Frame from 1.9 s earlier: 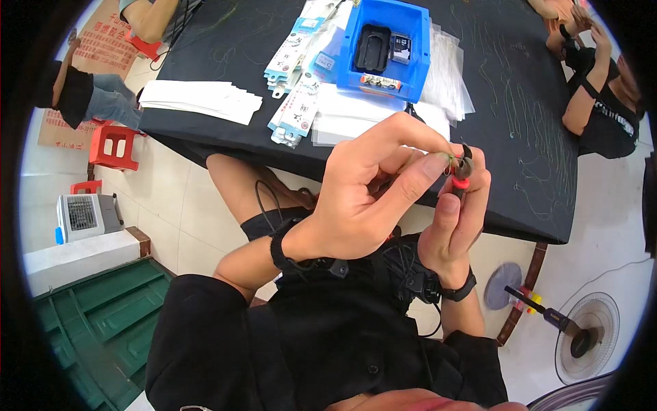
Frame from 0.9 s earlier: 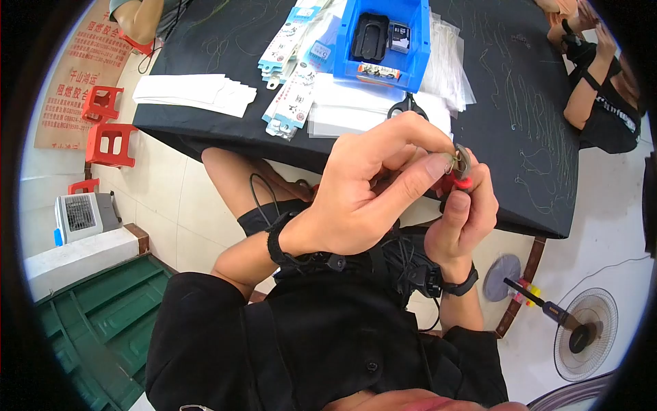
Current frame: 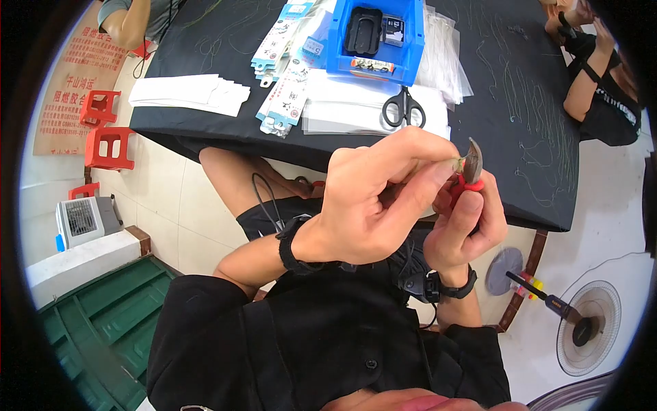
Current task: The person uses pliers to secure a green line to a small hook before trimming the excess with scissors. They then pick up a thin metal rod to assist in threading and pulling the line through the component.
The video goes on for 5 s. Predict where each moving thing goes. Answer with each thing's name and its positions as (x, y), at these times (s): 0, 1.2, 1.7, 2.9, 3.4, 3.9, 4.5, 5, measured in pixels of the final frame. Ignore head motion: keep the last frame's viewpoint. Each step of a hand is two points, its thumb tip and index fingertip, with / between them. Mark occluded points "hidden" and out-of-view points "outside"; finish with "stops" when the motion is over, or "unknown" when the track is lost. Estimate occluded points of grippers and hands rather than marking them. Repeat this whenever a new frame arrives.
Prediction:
red-handled pliers: (470, 182) (490, 181) (471, 190) (478, 171) (469, 194) stops
small hook with green line: (460, 164) (446, 143) (438, 142) (437, 147) (440, 159) stops
left hand: (434, 166)/(445, 154) (421, 143)/(431, 128) (416, 140)/(427, 127) (410, 154)/(415, 147) (411, 164)/(417, 157) (415, 167)/(421, 160) (416, 164)/(424, 154) (411, 167)/(417, 160)
right hand: (467, 191)/(453, 160) (495, 184)/(489, 143) (450, 190)/(475, 152) (460, 171)/(474, 139) (450, 193)/(466, 157) (452, 192)/(463, 156) (446, 196)/(466, 158) (448, 194)/(474, 157)

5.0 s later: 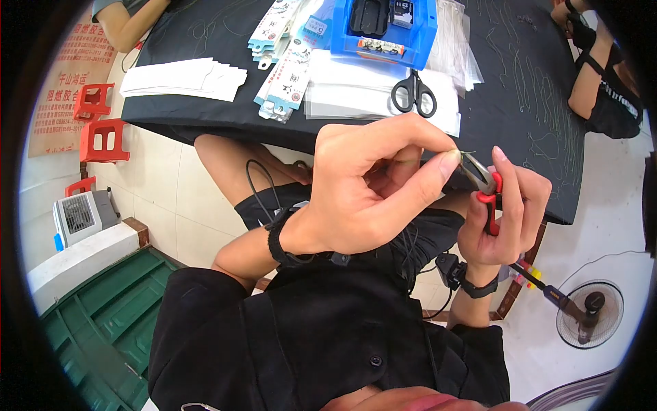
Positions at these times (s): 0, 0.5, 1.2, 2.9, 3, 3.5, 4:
small hook with green line: (462, 154) (457, 152) (458, 160) (451, 156) (450, 156) (452, 159) (453, 165)

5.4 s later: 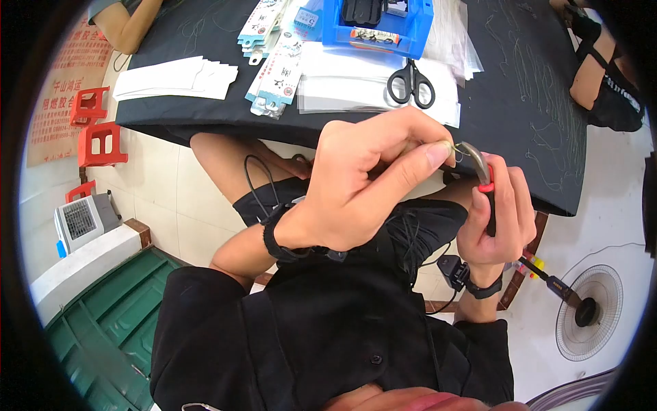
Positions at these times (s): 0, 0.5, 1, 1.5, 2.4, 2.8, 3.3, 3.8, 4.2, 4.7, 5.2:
red-handled pliers: (486, 185) (500, 138) (472, 120) (462, 118) stops
small hook with green line: (456, 150) (435, 140) (401, 112) (422, 149) (423, 158) (426, 165) (418, 156) (426, 173) (423, 171) (421, 166) (417, 163)
left hand: (432, 151)/(438, 152) (410, 142)/(418, 140) (382, 116)/(396, 121) (400, 153)/(401, 154) (401, 164)/(408, 163) (403, 168)/(408, 170) (404, 159)/(407, 163) (407, 174)/(411, 174) (405, 172)/(409, 175) (406, 165)/(412, 166) (404, 160)/(410, 164)
right hand: (472, 181)/(486, 155) (499, 143)/(504, 129) (471, 126)/(478, 102) (430, 148)/(438, 131) (422, 151)/(431, 146) (426, 148)/(433, 146) (422, 158)/(431, 156) (425, 162)/(432, 164) (425, 156)/(431, 158) (424, 161)/(428, 162) (423, 154)/(429, 153)

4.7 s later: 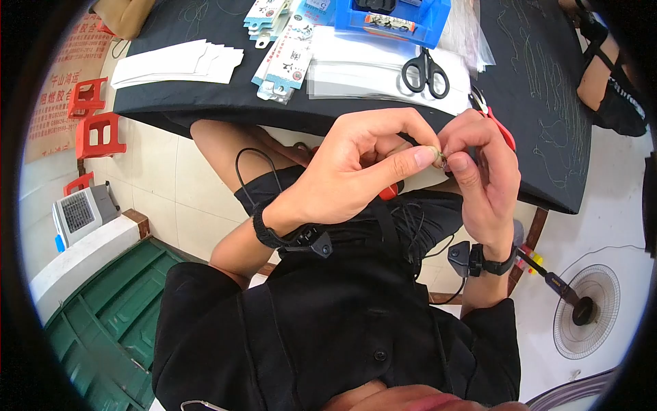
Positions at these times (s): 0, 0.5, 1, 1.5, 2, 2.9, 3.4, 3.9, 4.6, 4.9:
small hook with green line: (441, 157) (437, 154) (431, 151) (430, 145) (431, 147) (431, 150) stops
left hand: (426, 156)/(431, 157) (425, 151)/(429, 154) (422, 151)/(426, 152) (417, 145)/(422, 150) (419, 150)/(422, 154) (418, 159)/(415, 162) (421, 156)/(417, 161) (418, 156)/(415, 163) stops
right hand: (444, 153)/(448, 153) (443, 145)/(448, 144) (435, 148)/(443, 143) (437, 146)/(442, 137) (441, 142)/(445, 134) (435, 155)/(439, 137) (437, 160)/(447, 149) (436, 157)/(443, 150) stops

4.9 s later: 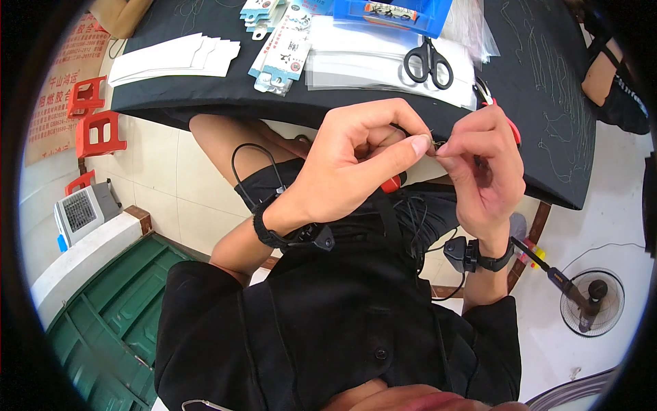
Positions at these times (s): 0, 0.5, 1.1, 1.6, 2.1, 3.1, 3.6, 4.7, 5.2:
small hook with green line: (434, 145) (425, 131) (406, 105) (425, 89) (432, 46) (425, 52) stops
black scissors: (428, 60) (428, 60) (434, 65) (467, 109) (487, 102) (447, 91) (443, 92) stops
left hand: (419, 145)/(420, 150) (407, 130)/(412, 135) (392, 107)/(397, 113) (414, 86)/(418, 93) (423, 45)/(426, 52) (413, 47)/(423, 59) stops
right hand: (438, 150)/(446, 146) (469, 101)/(474, 90) (435, 81)/(457, 59) (468, 130)/(480, 104) (465, 98)/(467, 76) (428, 114)/(434, 85) (422, 116)/(431, 77) stops

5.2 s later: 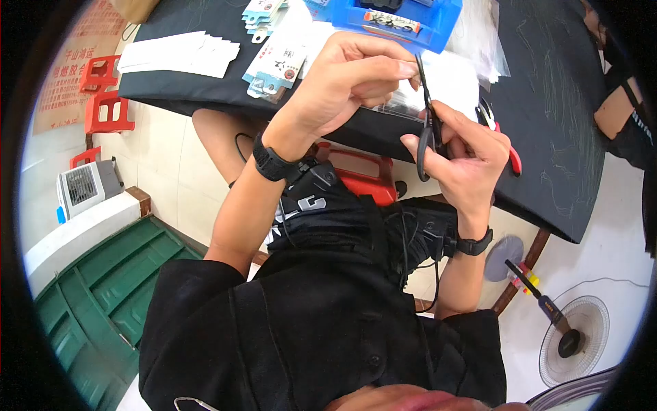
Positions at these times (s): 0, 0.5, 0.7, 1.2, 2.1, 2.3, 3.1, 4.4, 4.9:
black scissors: (429, 117) (427, 120) (427, 119) (432, 119) (431, 120) (431, 117) (436, 121) (435, 117) (440, 125)
right hand: (409, 138)/(428, 100) (408, 139)/(426, 105) (408, 139)/(425, 105) (409, 138)/(421, 106) (407, 143)/(419, 107) (408, 138)/(422, 100) (412, 147)/(422, 108) (409, 141)/(421, 108) (416, 153)/(422, 117)

